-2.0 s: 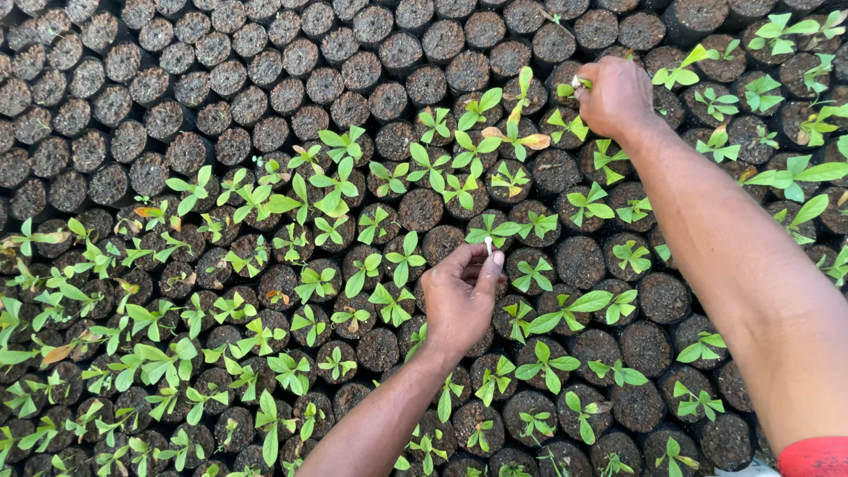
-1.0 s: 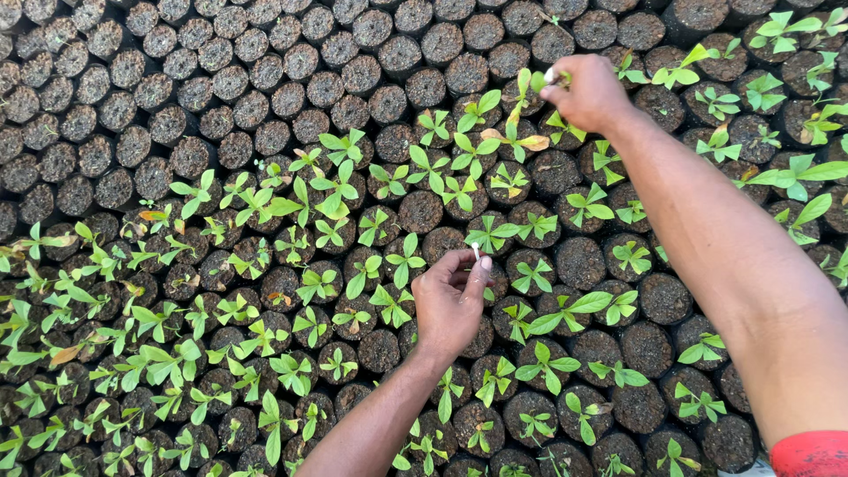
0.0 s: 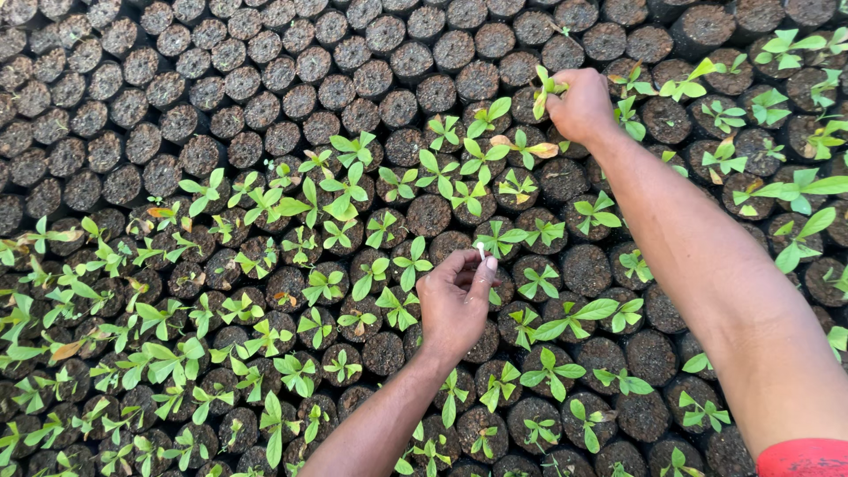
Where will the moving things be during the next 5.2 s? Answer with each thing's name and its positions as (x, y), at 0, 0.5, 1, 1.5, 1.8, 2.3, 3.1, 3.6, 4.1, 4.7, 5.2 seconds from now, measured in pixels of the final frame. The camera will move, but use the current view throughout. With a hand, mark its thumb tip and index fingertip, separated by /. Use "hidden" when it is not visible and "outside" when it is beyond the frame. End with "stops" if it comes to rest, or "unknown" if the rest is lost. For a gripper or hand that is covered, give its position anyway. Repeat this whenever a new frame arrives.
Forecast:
small white stick tool: (481, 250) (491, 251) (505, 255) (524, 284) (528, 285) (449, 301) (347, 403) (351, 468) (338, 475) (335, 469) (334, 433)
small white-tipped hand tool: hidden hidden (654, 358) outside outside (598, 413) (358, 347) (314, 339) (277, 386) (282, 398) (330, 388)
yellowish-green seedling: (545, 90) (576, 121) (655, 381) hidden hidden hidden hidden hidden hidden hidden hidden
left hand: (492, 264)/(490, 257) (502, 264)/(500, 257) (514, 271)/(511, 265) (531, 303)/(531, 296) (534, 304)/(533, 297) (453, 317)/(453, 307) (350, 415)/(350, 404) outside/(348, 468) outside outside/(331, 470) (338, 451)/(337, 439)
right hand: (545, 100)/(547, 92) (572, 133)/(570, 129) (664, 390)/(652, 375) outside outside (577, 424)/(603, 421) (362, 367)/(374, 349) (312, 355)/(328, 338) (294, 403)/(286, 380) (290, 410)/(291, 393) (326, 398)/(348, 380)

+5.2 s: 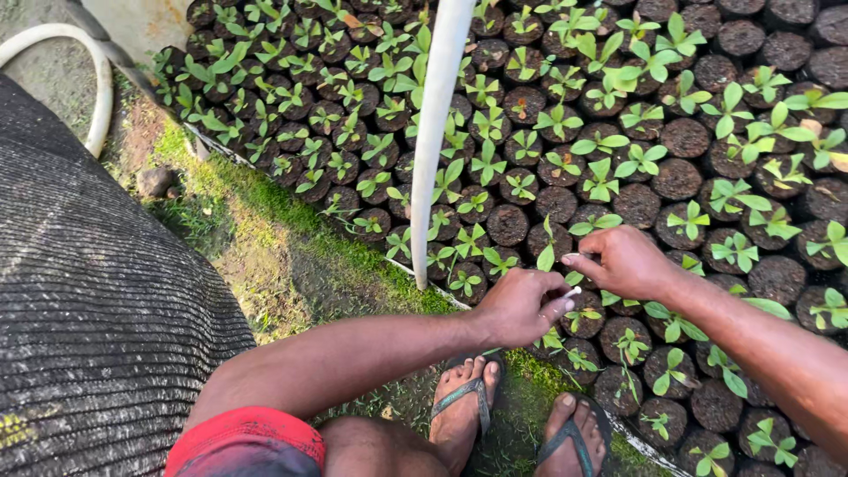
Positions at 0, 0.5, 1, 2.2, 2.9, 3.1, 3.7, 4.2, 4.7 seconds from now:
small white stick tool: (571, 293) (606, 287) (608, 286) (652, 347) (583, 216) (584, 218) (616, 235) (644, 258) (658, 271)
small white-tipped hand tool: (570, 258) (626, 253) (617, 282) (684, 275) (626, 282) (652, 293) (660, 318) (666, 339) (638, 349)
thin spindly green sprig: (625, 384) (625, 384) (625, 384) (625, 384) (625, 384) (625, 384) (625, 384) (625, 384) (613, 365)
left hand: (569, 307)/(564, 299) (609, 302)/(596, 298) (610, 300)/(605, 291) (652, 360)/(638, 351) (591, 228)/(586, 234) (594, 230)/(586, 235) (625, 248)/(614, 250) (651, 272)/(634, 271) (666, 285)/(644, 280)
right hand: (565, 262)/(587, 264) (615, 262)/(629, 262) (619, 285)/(624, 246) (676, 295)/(681, 279) (634, 298)/(631, 281) (660, 314)/(660, 294) (656, 360)/(667, 350) (660, 347)/(670, 343) (632, 368)/(640, 351)

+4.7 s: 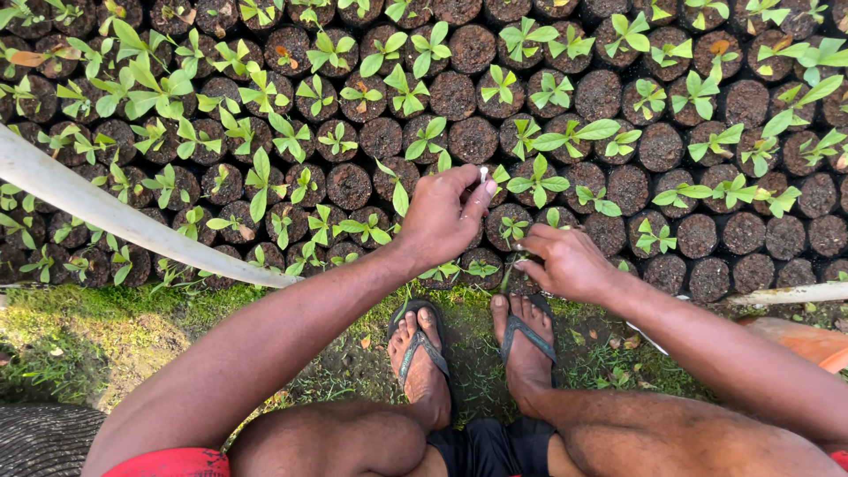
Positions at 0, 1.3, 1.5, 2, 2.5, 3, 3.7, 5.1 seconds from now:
small white stick tool: (484, 175) (480, 171) (484, 173) (516, 178) (514, 184) (509, 180) (473, 180) (461, 178)
small white-tipped hand tool: (519, 246) (521, 228) (521, 225) (599, 268) (586, 266) (580, 276) (519, 255) hidden
thin spindly green sprig: (509, 272) (489, 234) (497, 229) (574, 273) (562, 273) (557, 286) hidden hidden
small green seedling: (481, 269) (481, 269) (481, 269) (481, 269) (481, 269) (481, 269) (481, 269) (501, 269)
left hand: (494, 185)/(478, 189) (490, 180)/(470, 190) (493, 183)/(476, 193) (528, 189)/(518, 194) (527, 196)/(518, 198) (522, 193)/(511, 196) (485, 191)/(473, 193) (474, 189)/(457, 201)
right hand: (522, 266)/(522, 247) (512, 243)/(511, 228) (518, 236)/(524, 227) (596, 283)/(600, 279) (586, 281)/(592, 279) (585, 294)/(587, 276) (516, 272)/(529, 266) (511, 304)/(504, 285)

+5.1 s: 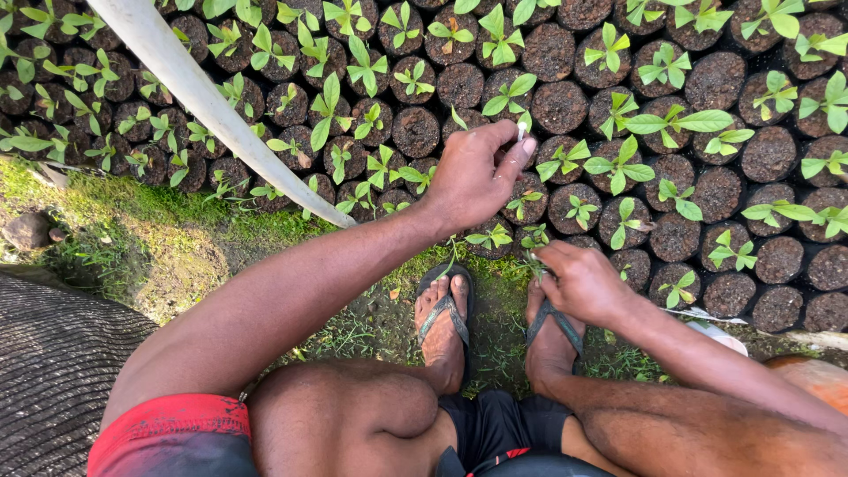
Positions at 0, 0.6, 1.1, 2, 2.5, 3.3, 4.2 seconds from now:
small white stick tool: (521, 131) (503, 138) (465, 142) (416, 144) (420, 142) (388, 105) (356, 122)
small green seedling: (534, 241) (517, 232) (490, 236) (440, 227) (433, 228) (312, 341) hidden
left hand: (533, 145)/(510, 156) (513, 150)/(506, 153) (473, 156)/(465, 164) (428, 156)/(423, 166) (430, 153)/(424, 165) (399, 116)/(399, 130) (370, 132)/(367, 145)
right hand: (540, 276)/(536, 257) (524, 236)/(525, 233) (484, 247)/(491, 223) (466, 249)/(453, 245) (438, 254)/(433, 244) (383, 303)/(360, 286) (360, 199)/(359, 190)

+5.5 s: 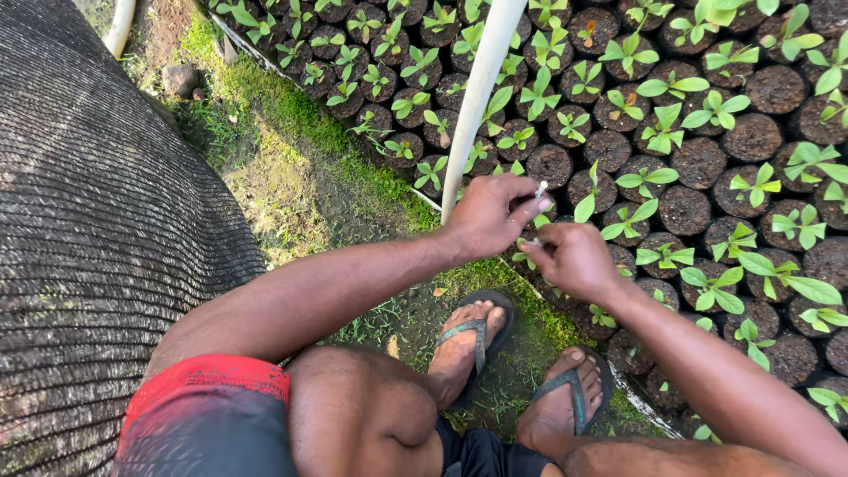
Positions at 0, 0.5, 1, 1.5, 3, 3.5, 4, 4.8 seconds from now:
small white stick tool: (541, 189) (607, 208) (528, 135) outside hidden hidden hidden outside
small white-tipped hand tool: (534, 244) (640, 201) (704, 59) (674, 9) (755, 54) (748, 2) (601, 27) (545, 116)
left hand: (544, 207)/(538, 200) (608, 233)/(602, 217) (545, 157)/(541, 147) outside/(395, 14) unknown
right hand: (521, 250)/(541, 252) (631, 219)/(644, 205) (689, 86)/(708, 74) (669, 33)/(675, 21) (728, 79)/(747, 66) (741, 36)/(749, 13) (604, 45)/(614, 31) (548, 124)/(554, 118)

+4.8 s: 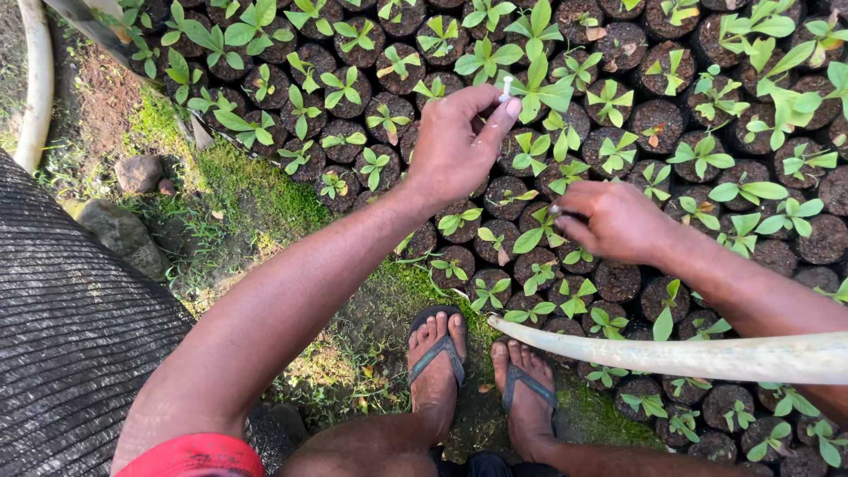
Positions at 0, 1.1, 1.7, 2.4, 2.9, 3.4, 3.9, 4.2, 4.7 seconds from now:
small white stick tool: (506, 89) (515, 80) (516, 73) (515, 77) (515, 78) (513, 76) (504, 76) stops
small white-tipped hand tool: (555, 209) (639, 45) (613, 42) (611, 45) (618, 41) (627, 9) (573, 12) (567, 18) (576, 14)
left hand: (515, 104)/(510, 101) (527, 97)/(515, 104) (527, 87)/(519, 97) (526, 90)/(515, 104) (525, 91)/(515, 106) (524, 90)/(515, 100) (516, 88)/(510, 96) stops
right hand: (560, 220)/(563, 211) (626, 74)/(642, 51) (595, 68)/(616, 51) (610, 62)/(617, 56) (615, 56)/(621, 60) (615, 25)/(620, 28) (561, 42)/(574, 15) (562, 33)/(569, 27) (569, 25)/(577, 27)

